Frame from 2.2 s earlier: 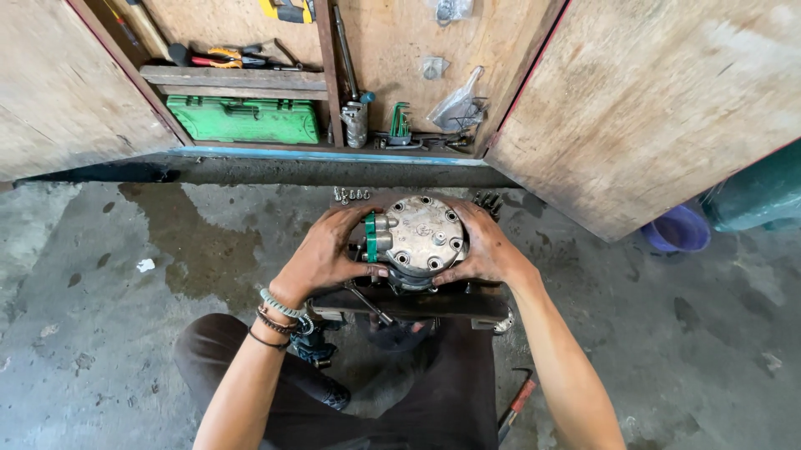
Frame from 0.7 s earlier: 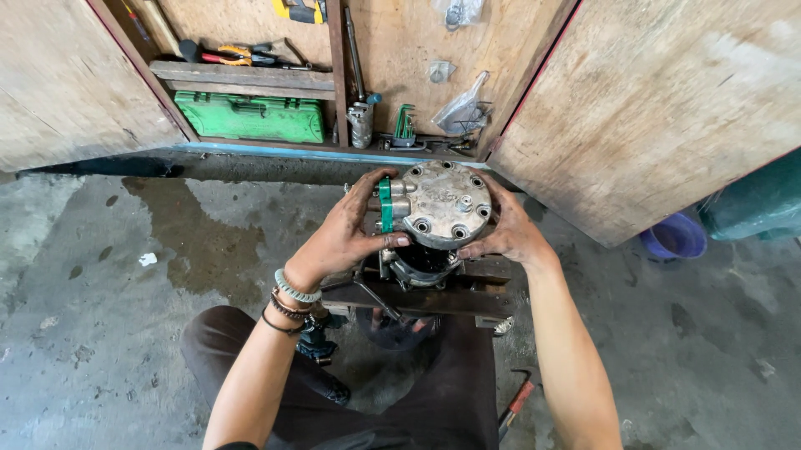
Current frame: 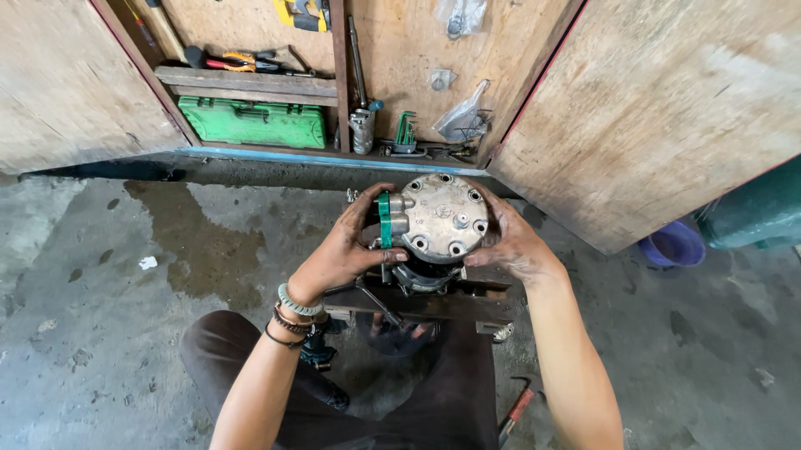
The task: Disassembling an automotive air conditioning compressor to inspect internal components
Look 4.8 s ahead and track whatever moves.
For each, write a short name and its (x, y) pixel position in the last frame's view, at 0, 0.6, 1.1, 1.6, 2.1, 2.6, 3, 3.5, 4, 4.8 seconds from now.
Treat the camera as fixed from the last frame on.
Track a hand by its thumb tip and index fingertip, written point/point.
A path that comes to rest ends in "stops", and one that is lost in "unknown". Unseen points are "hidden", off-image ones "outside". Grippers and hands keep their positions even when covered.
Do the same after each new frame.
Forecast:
round metal compressor head with green port caps: (437, 219) (435, 231) (433, 233) (437, 242) (441, 252) (449, 268) (443, 266) (440, 267) (422, 262) (403, 265)
left hand: (407, 262)/(394, 188) (422, 274)/(393, 193) (443, 277)/(427, 237) (438, 282)/(437, 260) (419, 295)/(430, 244) (418, 300)/(440, 253) (411, 298)/(434, 252) (410, 297)/(432, 253) (402, 288)/(416, 237) (396, 293)/(394, 255)
right hand: (451, 277)/(452, 187) (464, 228)/(456, 191) (464, 248)/(453, 204) (456, 271)/(449, 231) (451, 269)/(448, 231) (439, 263)/(449, 243) (435, 261)/(444, 243) (428, 267)/(442, 247) (417, 273)/(433, 246) (429, 271)/(428, 231)

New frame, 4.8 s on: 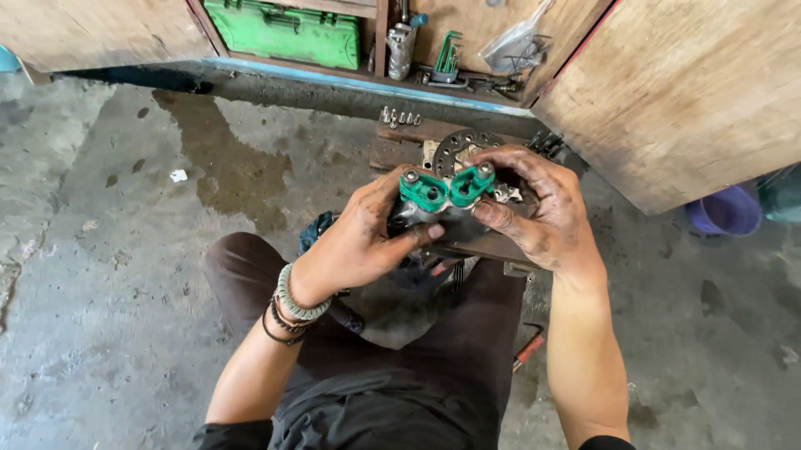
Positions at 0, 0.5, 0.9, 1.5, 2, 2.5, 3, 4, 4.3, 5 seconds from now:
round metal compressor head with green port caps: (447, 202) (453, 206) (450, 206) (453, 235) (449, 228) (447, 232) (449, 236) (473, 246) (484, 246) (434, 249)
left hand: (436, 233)/(439, 190) (441, 235)/(443, 197) (436, 227)/(443, 193) (438, 255)/(450, 231) (434, 244)/(447, 223) (437, 252)/(443, 223) (439, 260)/(447, 227) (461, 271)/(463, 224) (448, 259)/(454, 219) (399, 260)/(379, 237)
right hand: (476, 212)/(478, 167) (467, 220)/(467, 179) (462, 217)/(462, 175) (481, 260)/(461, 214) (470, 243)/(461, 204) (473, 245)/(462, 213) (490, 246)/(465, 212) (471, 273)/(480, 232) (479, 275)/(494, 232) (439, 271)/(453, 241)

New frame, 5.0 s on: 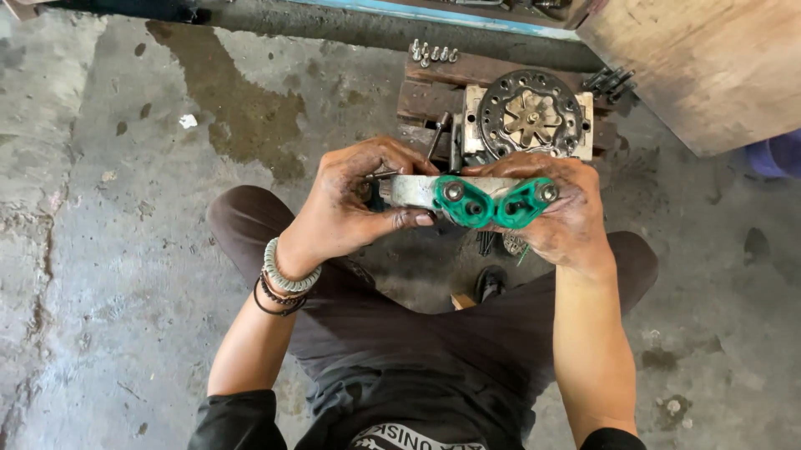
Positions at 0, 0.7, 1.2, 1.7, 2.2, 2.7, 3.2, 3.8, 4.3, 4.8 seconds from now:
round metal compressor head with green port caps: (476, 200) (508, 178) (547, 150) (538, 157) (531, 151) (507, 143) (500, 149) (534, 146) (568, 147) (553, 125)
green L-shaped hex key: (522, 254) (522, 254) (522, 254) (522, 254) (522, 254) (534, 240) hidden hidden outside outside
left hand: (434, 216)/(410, 187) (459, 200)/(443, 178) (504, 181)/(482, 143) (502, 182)/(484, 144) (510, 172)/(492, 147) (492, 162)/(464, 145) (485, 169)/(460, 146) (525, 170)/(490, 151) (562, 170)/(524, 148) (556, 146)/(511, 124)
right hand: (479, 225)/(497, 187) (509, 218)/(531, 167) (674, 210)/(714, 154) (617, 221)/(616, 226) (526, 189)/(532, 194) (506, 232)/(513, 238) unknown

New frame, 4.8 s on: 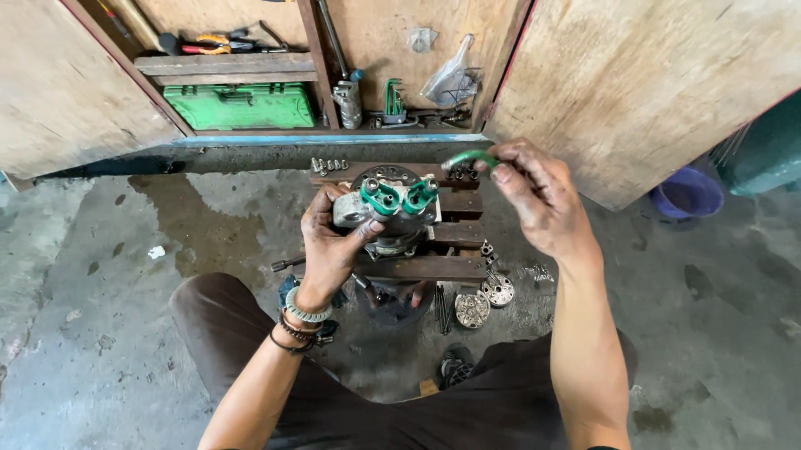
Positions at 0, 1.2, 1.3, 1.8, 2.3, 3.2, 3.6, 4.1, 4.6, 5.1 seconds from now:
round metal compressor head with green port caps: (387, 209) (332, 249) (331, 249) (341, 255) (330, 259) (335, 266) (341, 270) (339, 276) (334, 307) (356, 336)
green L-shaped hex key: (482, 159) (5, 109) outside (51, 129) (20, 117) hidden outside (66, 193) (121, 253) (177, 307)
left hand: (390, 222)/(358, 212) (344, 266)/(305, 266) (340, 269)/(304, 267) (347, 279)/(312, 273) (337, 286)/(302, 280) (335, 281)/(338, 233) (349, 292)/(366, 231) (346, 299)/(362, 237) (326, 321)/(367, 280) (328, 353)/(374, 343)
right hand: (498, 167)/(484, 168) (386, 210)/(373, 200) (383, 215)/(370, 199) (397, 236)/(385, 210) (408, 238)/(391, 213) (399, 263)/(378, 232) (400, 273)/(372, 244) (427, 287)/(383, 246) (413, 295)/(391, 296) (407, 319)/(413, 313)

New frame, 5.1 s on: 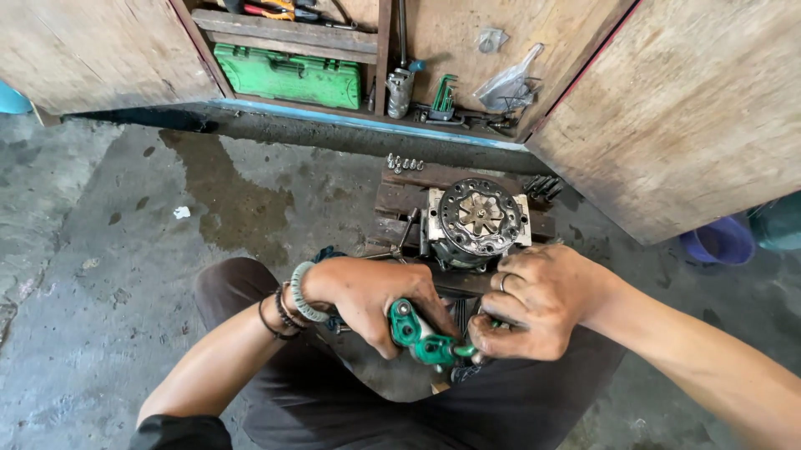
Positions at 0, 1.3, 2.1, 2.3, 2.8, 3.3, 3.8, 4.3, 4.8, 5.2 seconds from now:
round metal compressor head with green port caps: (425, 340) (413, 356) (426, 305) (430, 303) (422, 271) (418, 235) (427, 229) (431, 237) (421, 242) (420, 231)
green L-shaped hex key: (478, 340) (451, 289) (480, 283) (476, 276) (467, 251) (464, 217) (468, 214) (522, 194) (518, 206) (476, 221)
left hand: (396, 353)/(444, 350) (395, 403)/(426, 370) (426, 327)/(456, 276) (428, 328)/(448, 268) (435, 300)/(435, 232) (425, 261)/(439, 201) (414, 254)/(443, 207) (396, 245)/(442, 225) (386, 251)/(440, 227) (404, 254)/(443, 203)
right hand: (481, 330)/(483, 324) (454, 369)/(435, 326) (488, 292)/(496, 302) (488, 286)/(494, 295) (472, 259)/(471, 258) (476, 214)/(467, 225) (474, 219)/(475, 217) (481, 247)/(493, 225) (479, 249)/(482, 234) (490, 224)/(481, 238)

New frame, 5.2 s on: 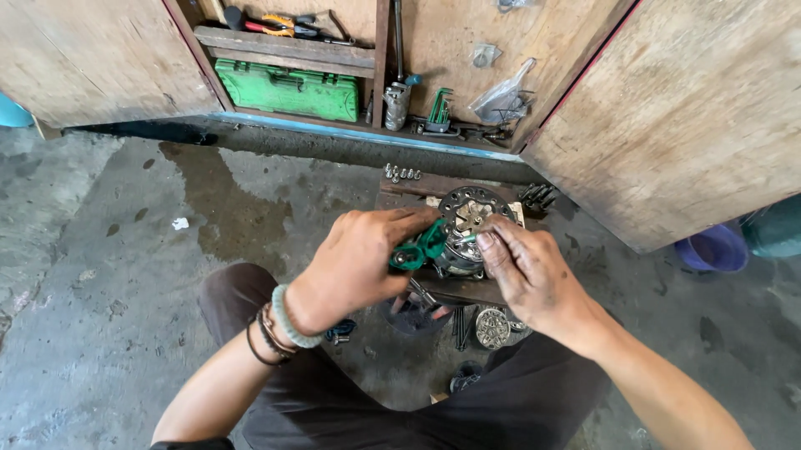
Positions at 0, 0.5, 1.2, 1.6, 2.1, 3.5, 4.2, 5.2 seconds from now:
round metal compressor head with green port caps: (417, 246) (384, 233) (376, 228) (381, 241) (424, 302) (418, 302) (386, 256) (438, 263)
green L-shaped hex key: (472, 236) (468, 225) (479, 288) (469, 241) (508, 229) (475, 281) (469, 245) (519, 194)
left hand: (401, 269)/(439, 219) (416, 275)/(432, 202) (412, 235)/(433, 201) (410, 269)/(438, 215) (388, 312)/(416, 300) (389, 318)/(451, 294) (429, 300)/(436, 230) (409, 283)/(446, 244)
right hand: (485, 239)/(477, 253) (480, 220)/(468, 240) (473, 220)/(457, 247) (471, 246)/(463, 242) (467, 333)/(474, 298) (486, 290)/(490, 309) (477, 254)/(477, 274) (487, 280)/(490, 249)

